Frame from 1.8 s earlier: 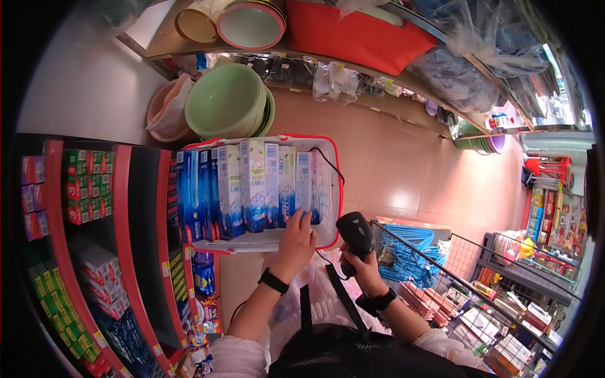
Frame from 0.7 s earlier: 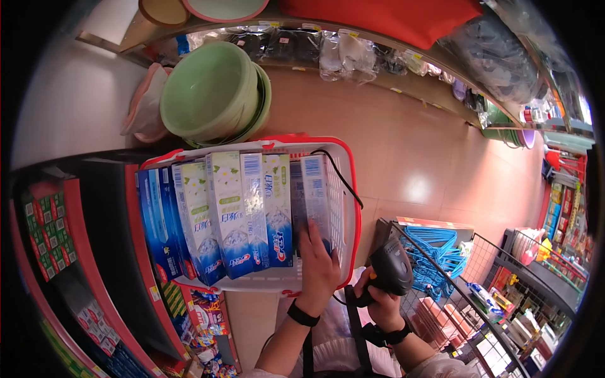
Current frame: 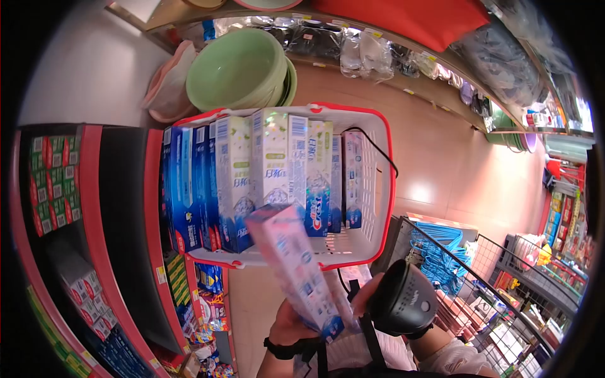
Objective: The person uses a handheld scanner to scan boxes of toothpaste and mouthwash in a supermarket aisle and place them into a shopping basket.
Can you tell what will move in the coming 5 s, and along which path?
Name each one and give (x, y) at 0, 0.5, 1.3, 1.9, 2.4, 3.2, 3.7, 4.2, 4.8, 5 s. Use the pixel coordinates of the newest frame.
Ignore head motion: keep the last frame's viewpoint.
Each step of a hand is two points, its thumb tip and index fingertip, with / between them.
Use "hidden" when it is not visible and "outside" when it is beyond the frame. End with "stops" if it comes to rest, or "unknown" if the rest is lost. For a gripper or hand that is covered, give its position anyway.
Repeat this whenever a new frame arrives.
black handheld barcode scanner: (402, 299) (323, 319) (359, 293) (383, 257) (388, 259) (389, 279) (376, 287) (402, 295) (454, 271) (471, 275)
pink and blue Crest toothpaste box: (294, 269) (276, 288) (294, 271) (319, 244) (324, 244) (297, 242) (316, 268) (357, 258) (403, 293) (426, 308)
left hand: (320, 331)/(310, 278) (298, 342)/(287, 293) (326, 322)/(314, 280) (302, 272)/(325, 249) (293, 257)/(337, 239) (311, 283)/(308, 251) (324, 308)/(308, 262) (349, 296)/(353, 261) (381, 338)/(382, 295) (392, 342)/(390, 302)
right hand: (383, 285)/(370, 289) (316, 338)/(313, 302) (345, 316)/(343, 281) (374, 275)/(378, 252) (374, 272)/(379, 253) (365, 286)/(367, 268) (351, 296)/(351, 280) (379, 299)/(376, 289) (422, 309)/(427, 277) (442, 305)/(450, 274)

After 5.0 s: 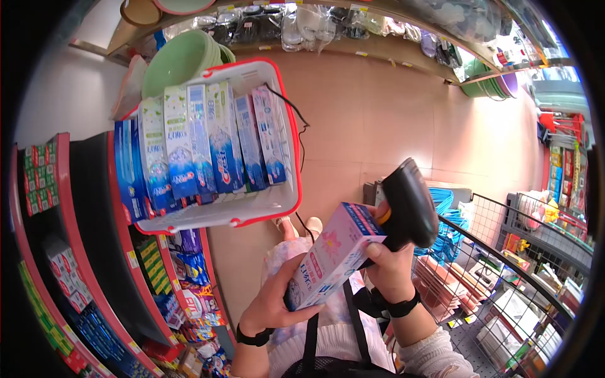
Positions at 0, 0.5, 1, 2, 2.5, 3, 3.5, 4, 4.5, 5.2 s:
black handheld barcode scanner: (408, 206) (384, 331) (286, 363) (249, 324) (248, 362) (225, 358) (193, 312) (209, 309) (213, 305) (219, 300)
pink and blue Crest toothpaste box: (333, 255) (214, 323) (195, 317) (175, 337) (161, 340) (163, 327) (156, 341) (135, 312) (141, 295) (126, 298)
left hand: (320, 310)/(309, 254) (252, 296)/(286, 273) (238, 312)/(243, 282) (217, 324)/(209, 321) (187, 326)/(175, 316) (183, 321)/(198, 302) (211, 348)/(181, 319) (125, 300)/(119, 298) (122, 291)/(120, 291) (132, 292)/(123, 294)
right hand: (360, 251)/(376, 209) (318, 344)/(354, 320) (289, 343)/(284, 342) (240, 330)/(245, 310) (244, 355)/(231, 333) (227, 353)/(219, 343) (199, 319)/(188, 307) (216, 320)/(207, 309) (219, 317)/(210, 302) (225, 311)/(217, 298)

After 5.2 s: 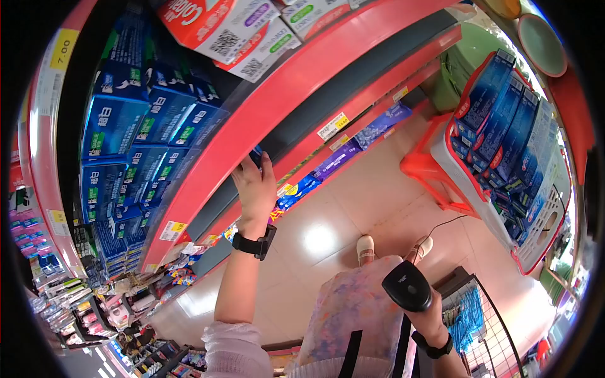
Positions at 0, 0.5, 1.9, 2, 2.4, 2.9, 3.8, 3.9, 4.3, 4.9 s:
black handheld barcode scanner: (407, 287) (473, 299) (544, 292) (539, 294) (506, 310) (510, 307) (558, 285) (562, 272) (481, 307) (390, 306)
pink and blue Crest toothpaste box: (256, 152) (339, 126) (256, 140) (249, 142) (234, 138) (251, 158) stops
green and blue Crest toothpaste box: hidden (527, 141) (527, 141) (527, 141) (527, 141) (527, 141) (556, 195) (551, 218) (394, 284) (187, 277)
left hand: (264, 154)/(241, 138) (432, 253)/(416, 226) (253, 147)/(219, 176) (259, 144)/(217, 165) (248, 151)/(224, 165) (497, 206)/(502, 170) (541, 212)/(555, 197) (526, 241)/(546, 223) (413, 306)/(391, 287) (193, 268)/(174, 251)
right hand: (402, 303)/(408, 283) (464, 313)/(473, 286) (534, 287)/(534, 284) (526, 290)/(527, 285) (491, 311)/(490, 308) (500, 307)/(501, 301) (548, 296)/(557, 267) (556, 293)/(564, 259) (464, 327)/(468, 309) (373, 325)/(378, 308)

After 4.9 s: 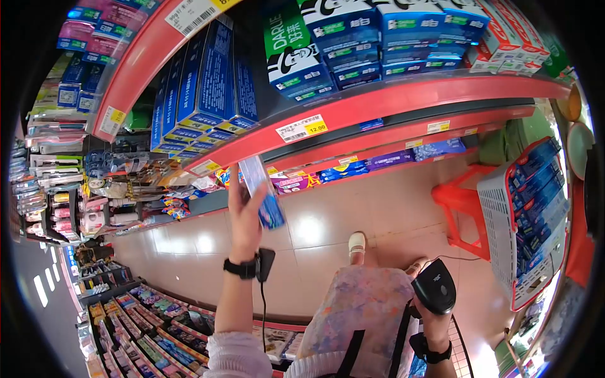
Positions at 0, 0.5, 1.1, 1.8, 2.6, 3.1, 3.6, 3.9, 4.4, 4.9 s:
black handheld barcode scanner: (434, 287) (437, 280) (439, 282) (469, 298) (509, 319) (517, 320) (511, 300) (460, 288) (428, 271) (430, 273)
green and blue Crest toothpaste box: (262, 193) hidden hidden (255, 144) (306, 130) stops
green and blue Crest toothpaste box: (552, 230) (552, 230) (552, 230) (552, 230) (559, 236) (565, 251) (511, 240) (320, 187) hidden hidden
left hand: (265, 188)/(241, 162) (263, 133)/(257, 130) (271, 141)/(263, 137) (269, 147)/(242, 145) (546, 254)/(558, 231) (546, 260)/(561, 243) (462, 262)/(482, 247) (322, 216)/(295, 188) (276, 131)/(278, 121) (287, 132)/(282, 126)
right hand: (413, 303)/(422, 287) (414, 295)/(427, 278) (417, 297)/(428, 281) (459, 311)/(468, 296) (503, 323)/(510, 311) (511, 322)/(517, 311) (497, 315)/(508, 294) (442, 308)/(451, 289) (411, 287)/(414, 277) (407, 295)/(415, 277)

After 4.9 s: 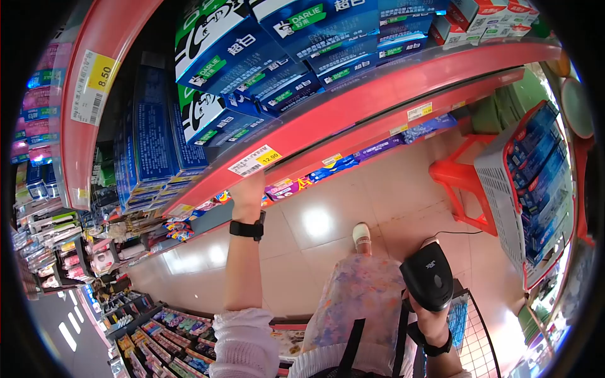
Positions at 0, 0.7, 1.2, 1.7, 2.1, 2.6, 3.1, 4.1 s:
black handheld barcode scanner: (427, 276) (424, 278) (451, 291) (514, 315) (529, 315) (538, 311) (490, 325) (445, 280)
green and blue Crest toothpaste box: hidden hidden (253, 149) (412, 150) (412, 150) (412, 150) (412, 150) hidden
green and blue Crest toothpaste box: (548, 215) (548, 215) (548, 215) (548, 215) (549, 216) (542, 252) (427, 222) (376, 236)
left hand: (254, 152)/(250, 146) (253, 156)/(246, 146) (249, 173)/(246, 156) (552, 248)/(561, 224) (545, 239)/(551, 219) (537, 254)/(549, 250) (438, 275)/(434, 240) (362, 279)/(359, 251)
right hand: (405, 301)/(412, 282) (409, 296)/(412, 285) (443, 318)/(455, 288) (508, 317)/(511, 300) (526, 314)/(526, 309) (531, 319)/(538, 303) (473, 332)/(480, 302) (440, 297)/(458, 265)

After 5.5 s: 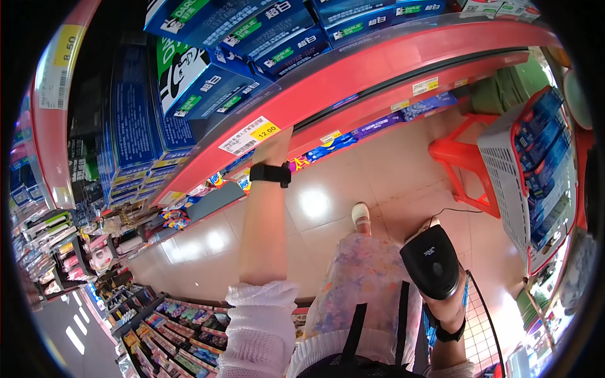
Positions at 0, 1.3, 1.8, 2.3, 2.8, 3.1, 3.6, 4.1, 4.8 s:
black handheld barcode scanner: (430, 262) (502, 290) (529, 305) (527, 309) (538, 303) (546, 294) (525, 291) (533, 272) (473, 257)
green and blue Crest toothpaste box: (552, 225) (552, 225) (552, 225) (553, 224) (554, 238) (553, 237) (531, 225) (494, 232) (331, 178)
left hand: (264, 98)/(261, 91) (477, 232)/(489, 212) (559, 234)/(567, 219) (549, 236)/(552, 218) (550, 261)/(550, 228) (546, 264)/(550, 221) (514, 241)/(531, 208) (482, 239)/(502, 226) (353, 195)/(312, 154)
right hand: (417, 286)/(432, 250) (489, 304)/(495, 282) (521, 310)/(529, 295) (524, 311)/(527, 299) (534, 309)/(536, 292) (538, 303)/(545, 279) (518, 289)/(516, 272) (518, 288)/(527, 255) (461, 284)/(469, 251)

